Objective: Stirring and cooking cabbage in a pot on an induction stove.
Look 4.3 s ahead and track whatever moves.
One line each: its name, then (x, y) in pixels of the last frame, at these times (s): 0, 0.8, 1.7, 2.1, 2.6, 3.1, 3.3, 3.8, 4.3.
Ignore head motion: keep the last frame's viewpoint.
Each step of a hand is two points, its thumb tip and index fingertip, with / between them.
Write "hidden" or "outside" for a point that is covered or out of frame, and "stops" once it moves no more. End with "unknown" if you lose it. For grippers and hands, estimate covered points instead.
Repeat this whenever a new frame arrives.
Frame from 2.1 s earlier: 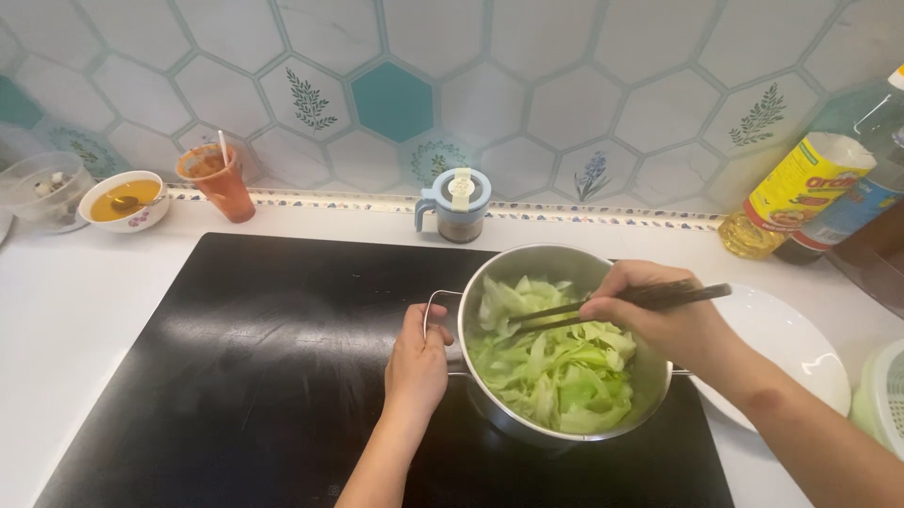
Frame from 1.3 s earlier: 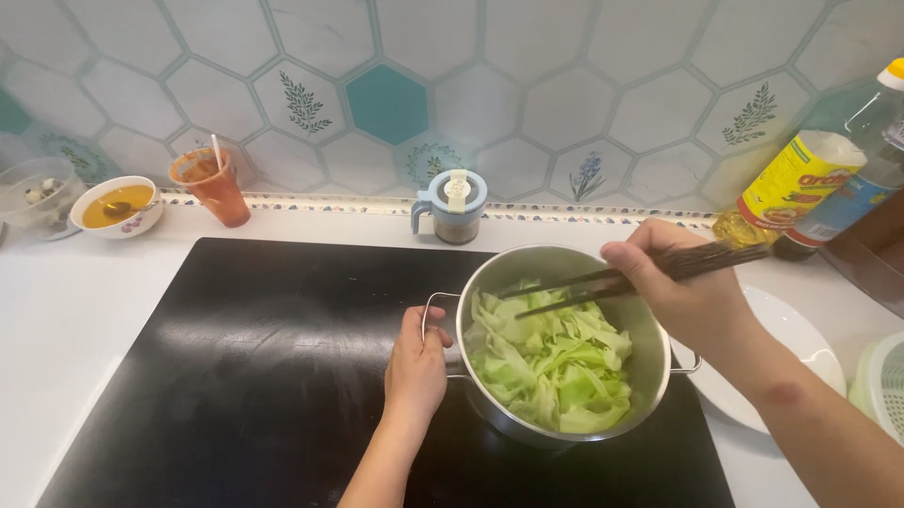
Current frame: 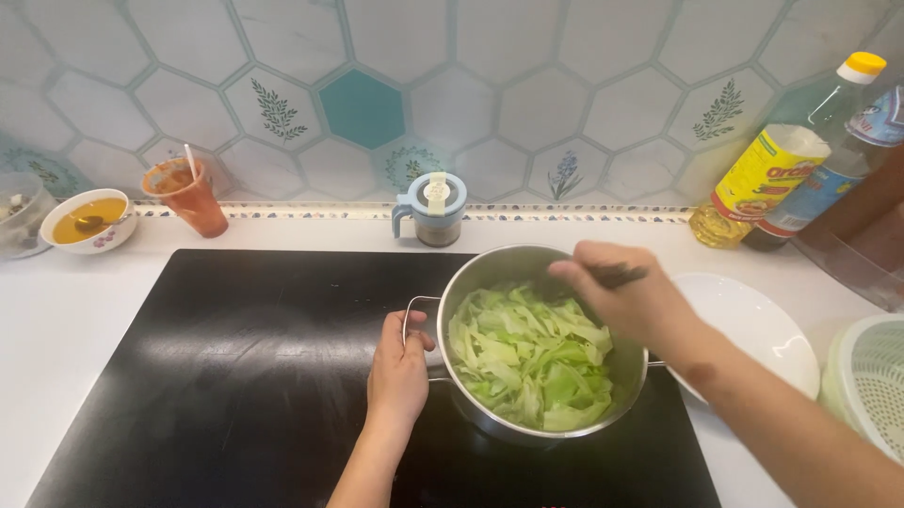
pair of dark wooden chopsticks: (593, 279) (604, 286) (614, 294) (652, 259) (702, 258) (626, 298) (652, 277) (625, 299) (653, 294)
right hand: (560, 269)/(582, 281) (569, 262)/(590, 286) (578, 274)/(590, 289) (620, 235)/(625, 257) (658, 258)/(678, 265) (601, 310)/(611, 307) (620, 284)/(635, 285) (595, 320)/(607, 308) (613, 283)/(647, 292)

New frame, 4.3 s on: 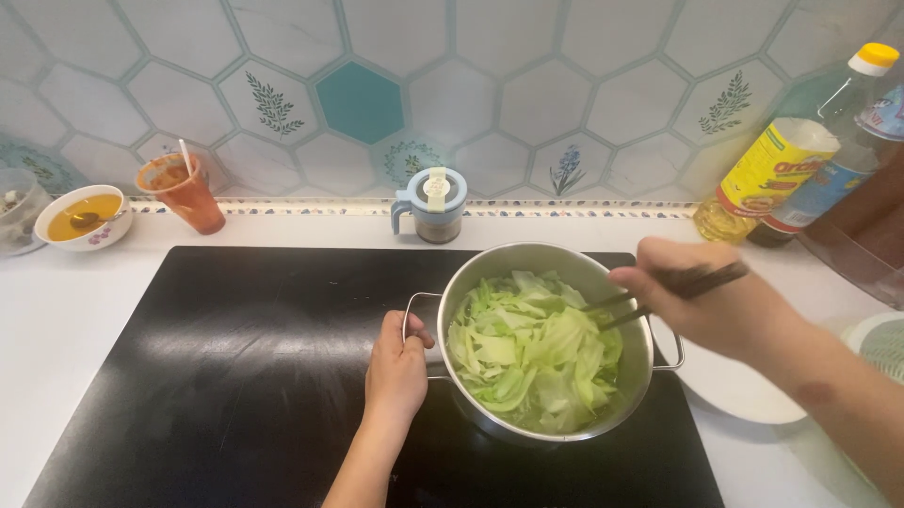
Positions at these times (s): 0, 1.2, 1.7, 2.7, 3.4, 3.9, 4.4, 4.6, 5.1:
pair of dark wooden chopsticks: (661, 292) (710, 261) (677, 280) (640, 288) (603, 343) (626, 278) (586, 332) (570, 286) (633, 267)
right hand: (620, 281)/(655, 289) (675, 213)/(687, 252) (651, 286)/(665, 285) (609, 276)/(616, 286) (572, 348)/(584, 347) (598, 264)/(604, 276) (552, 330)/(562, 334) (546, 281)/(554, 286) (600, 257)/(607, 271)

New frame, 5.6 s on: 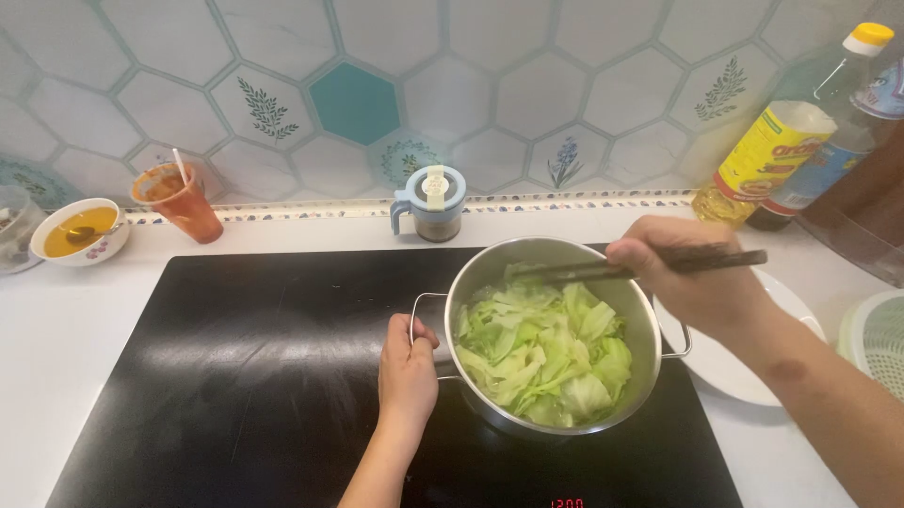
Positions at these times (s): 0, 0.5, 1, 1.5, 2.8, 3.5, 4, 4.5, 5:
pair of dark wooden chopsticks: (636, 267) (637, 278) (641, 282) (622, 294) (697, 282) (694, 294) (643, 314) (591, 322) (597, 297)
right hand: (603, 261)/(615, 270) (600, 262)/(613, 277) (610, 271)/(621, 282) (592, 267)/(594, 281) (648, 257)/(656, 277) (654, 287)/(660, 300) (617, 319)/(624, 314) (569, 325)/(582, 303) (581, 297)/(572, 294)

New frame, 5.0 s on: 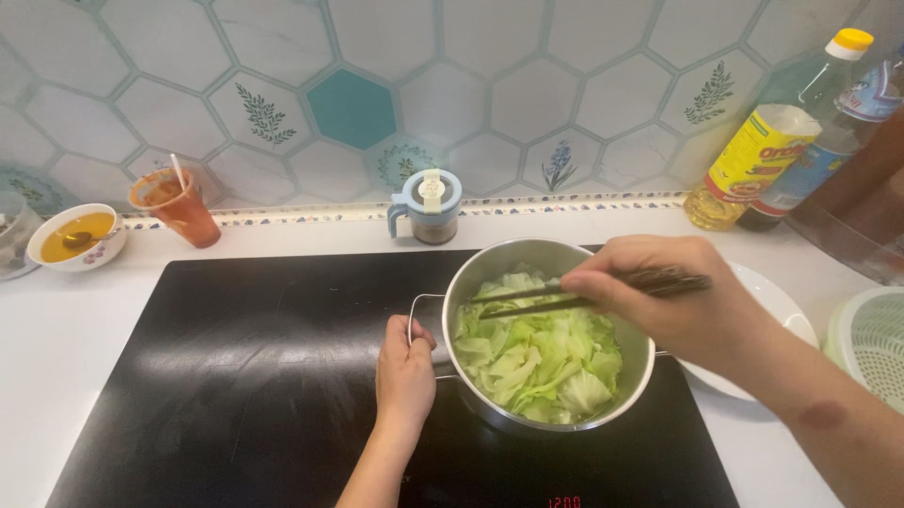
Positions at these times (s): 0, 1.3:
pair of dark wooden chopsticks: (590, 295) (569, 330)
right hand: (575, 295)/(566, 293) (562, 351)/(567, 340)

